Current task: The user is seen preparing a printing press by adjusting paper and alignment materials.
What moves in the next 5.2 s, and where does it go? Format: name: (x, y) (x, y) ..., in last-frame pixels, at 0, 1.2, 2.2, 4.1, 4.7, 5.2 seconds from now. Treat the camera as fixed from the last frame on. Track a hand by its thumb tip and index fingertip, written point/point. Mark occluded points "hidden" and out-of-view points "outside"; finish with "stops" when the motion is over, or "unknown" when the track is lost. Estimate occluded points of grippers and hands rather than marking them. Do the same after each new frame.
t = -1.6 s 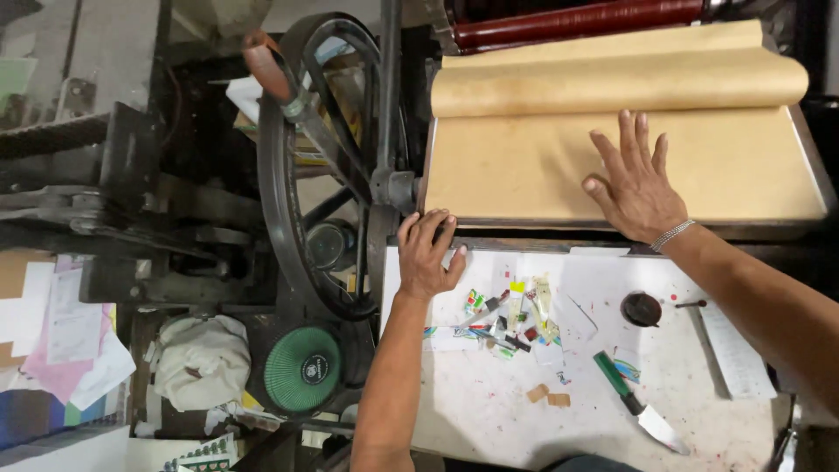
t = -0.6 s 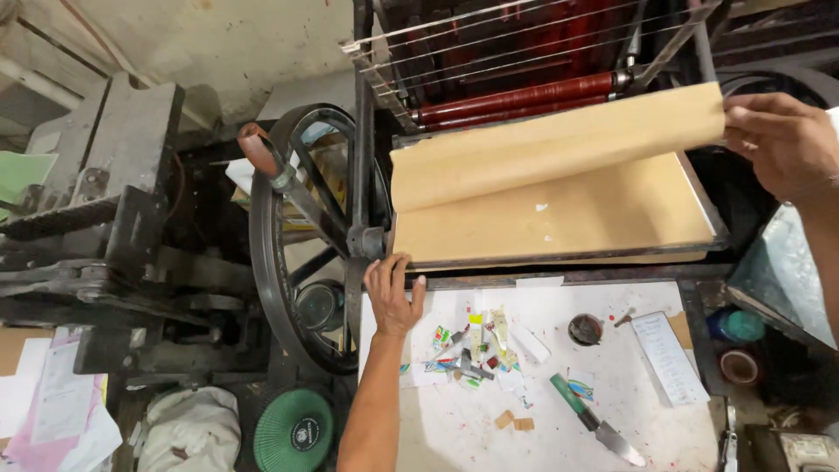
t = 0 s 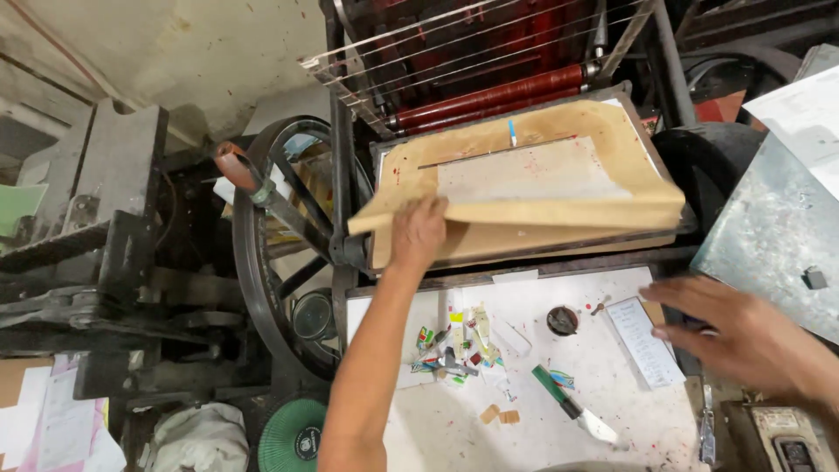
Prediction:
brown paper sheet with stained white patch: (518, 177) (521, 99) (509, 74) (466, 123) (469, 106) (473, 89)
green-handled knife: (573, 406) (573, 406) (573, 406) (573, 406) (574, 398) (553, 365)
left hand: (439, 213)/(445, 201) (408, 103)/(411, 99) (393, 83)/(398, 77) (382, 116)/(384, 117) unknown
right hand: (661, 333)/(650, 287) (539, 161)/(549, 154) (477, 166)/(473, 123) (596, 410)/(557, 371) (579, 422)/(595, 403) (572, 383)/(549, 340)

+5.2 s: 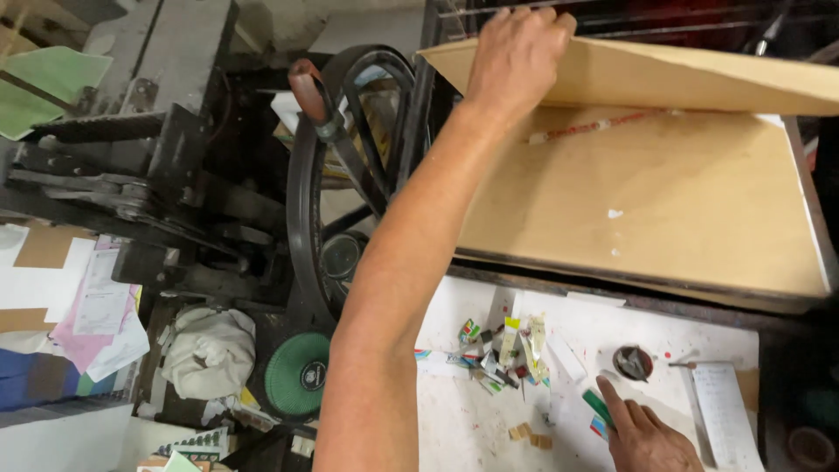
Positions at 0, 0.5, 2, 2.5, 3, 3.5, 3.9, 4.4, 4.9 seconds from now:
brown paper sheet with stained white patch: (629, 76) (622, 77) (623, 63) (665, 51) (741, 66) (596, 157) (358, 296) (368, 329) (421, 350)
green-handled knife: (603, 412) (688, 324) hidden (686, 114) (790, 123) (779, 191) (768, 264) (642, 447) (642, 447)
long thin metal strip: hidden hidden hidden hidden hidden hidden (416, 223) (420, 260) (462, 306)
red printed packaging strip: (603, 125) (603, 125) (646, 130) (746, 116) (716, 132) (545, 210) hidden hidden hidden
left hand: (552, 41)/(558, 38) (551, 37)/(560, 29) (556, 44)/(558, 36) (550, 44)/(554, 34) (526, 42)/(531, 31) (339, 76)/(344, 57) (213, 192)/(206, 183) (200, 283)/(186, 270) (264, 325)/(251, 304)
right hand: (617, 436)/(604, 381) (721, 333)/(722, 337) (539, 140)/(540, 128) (692, 139)/(705, 120) (771, 141)/(779, 143) (789, 150)/(812, 144) (783, 262)/(784, 251) (764, 375)/(763, 352) (570, 353)/(585, 282)

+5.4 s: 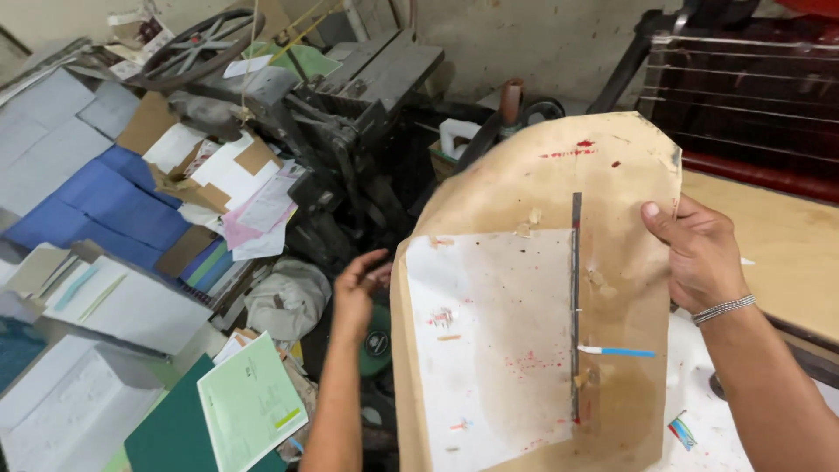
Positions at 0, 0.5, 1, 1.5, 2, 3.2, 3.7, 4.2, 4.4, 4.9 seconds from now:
brown paper sheet with stained white patch: (537, 308) (524, 320) (518, 329) (518, 334) (515, 339) (519, 321) (471, 361) (408, 309) (412, 297) (475, 303)
long thin metal strip: (575, 282) (534, 291) (530, 277) (527, 264) (519, 264) (550, 243) (821, 454) outside outside outside
shorter thin metal strip: hidden hidden hidden hidden hidden hidden (533, 347) (470, 297) (465, 285) (537, 292)
left hand: (376, 274)/(381, 250) (525, 281)/(461, 181) (503, 228)/(501, 210) (511, 228)/(522, 209) (522, 226)/(527, 215) (455, 233)/(456, 239) (412, 270)/(414, 247) (364, 263)/(356, 221) (356, 255)/(357, 253) (401, 265)/(391, 200)
right hand: (648, 205)/(636, 203) (607, 216)/(593, 208) (595, 197)/(620, 173) (527, 226)/(535, 200) (535, 226)/(541, 217) (605, 226)/(609, 233) unknown

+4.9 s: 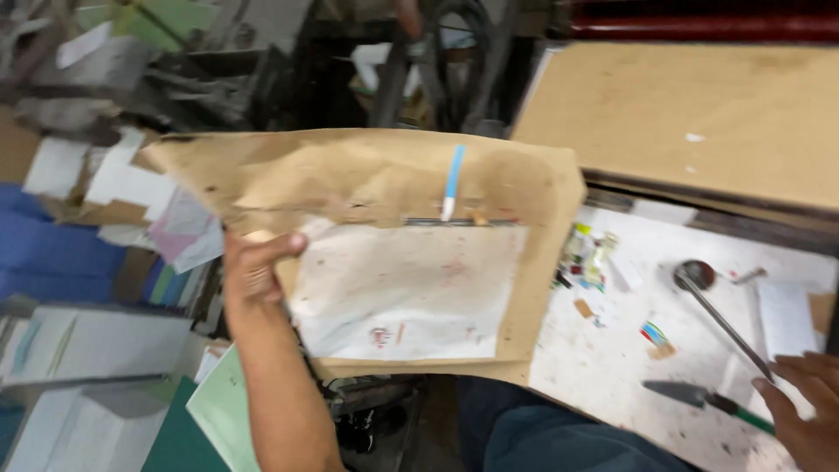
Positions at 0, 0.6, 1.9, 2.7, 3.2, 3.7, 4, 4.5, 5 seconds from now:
brown paper sheet with stained white patch: (400, 256) (440, 256) (476, 287) (487, 315) (474, 325) (477, 322) (477, 322) (463, 316) (440, 326)
long thin metal strip: (728, 328) (691, 331) stops
shorter thin metal strip: (459, 222) (497, 236) (455, 237) (457, 262) (479, 264) (443, 267) (439, 264) (430, 259) (328, 244)
left hand: (300, 248)/(268, 179) (325, 230)/(316, 174) (474, 272)/(469, 250) (489, 268)/(491, 255) (469, 264)/(481, 253) (471, 275)/(469, 264) (461, 264)/(453, 258) (411, 255)/(403, 248) (270, 232)/(276, 231)
right hand: (758, 384)/(773, 375) (532, 191)/(536, 133) (527, 255)/(518, 228) (518, 265)/(524, 247) (515, 263)/(515, 252) (499, 258)/(501, 253) (488, 259)/(494, 259) (465, 258)/(468, 236) (481, 270)/(486, 242)

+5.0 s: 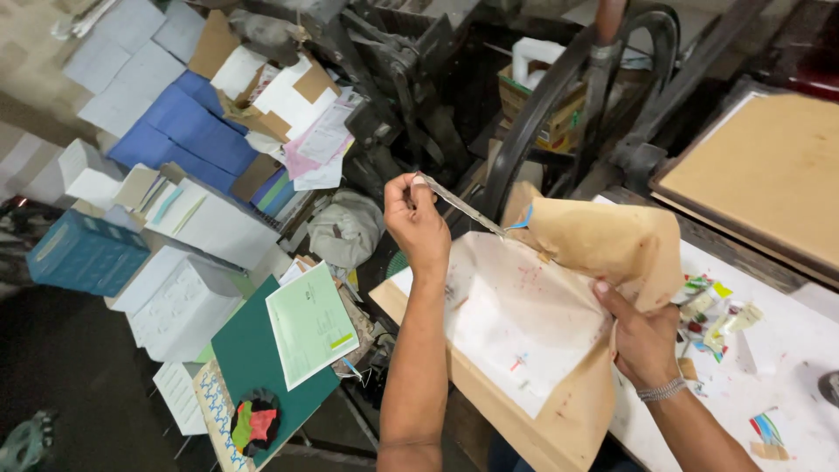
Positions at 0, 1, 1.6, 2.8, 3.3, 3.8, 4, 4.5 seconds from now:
brown paper sheet with stained white patch: (537, 321) (592, 290) (623, 319) (623, 319) (623, 319) (588, 313) (597, 310) (575, 283)
shorter thin metal strip: (461, 206) (499, 243) (627, 328) (811, 436) outside hidden hidden hidden
left hand: (416, 176)/(421, 177) (452, 209)/(455, 211) (595, 272)/(597, 275) (819, 387)/(814, 388) (657, 325)/(658, 332) (461, 290)/(441, 280) (474, 281)/(458, 272) (452, 259)/(460, 242)
right hand: (599, 284)/(611, 260) (688, 319)/(708, 305) outside (810, 461)/(815, 457) outside unknown

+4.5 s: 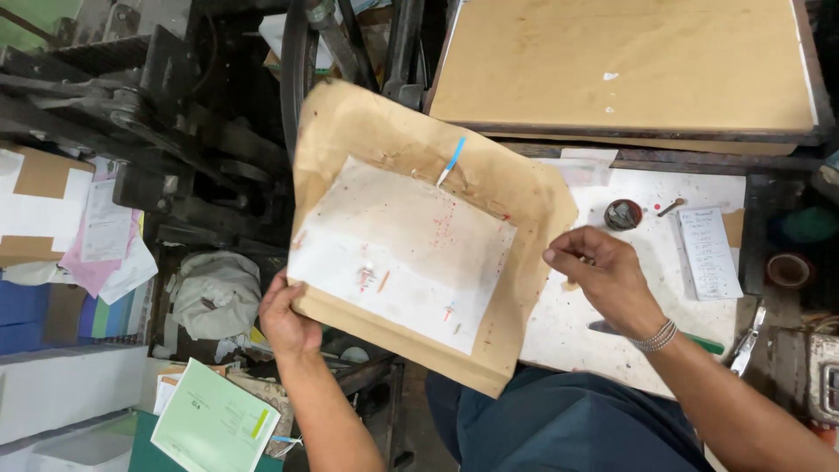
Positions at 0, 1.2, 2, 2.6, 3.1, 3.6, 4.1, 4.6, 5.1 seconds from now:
brown paper sheet with stained white patch: (422, 236) (409, 128) (416, 198) (299, 292) (316, 376) (339, 380) (342, 379) (347, 371) (377, 339)
bunch of colourful paper scraps: hidden hidden hidden (460, 243) (460, 243) (435, 245) (430, 249) (437, 216) (409, 185)
left hand: (300, 288)/(299, 266) (286, 267)/(271, 230) (269, 322)/(265, 286) (205, 442)/(201, 432) outside outside outside outside (283, 457)/(286, 447)
right hand: (554, 259)/(553, 254) (543, 157)/(539, 111) (559, 161)/(549, 123) (477, 163)/(469, 151) (491, 264)/(494, 181) (487, 255)/(492, 174) (484, 253)/(480, 202) (499, 223)/(500, 204) (499, 203)/(493, 174)

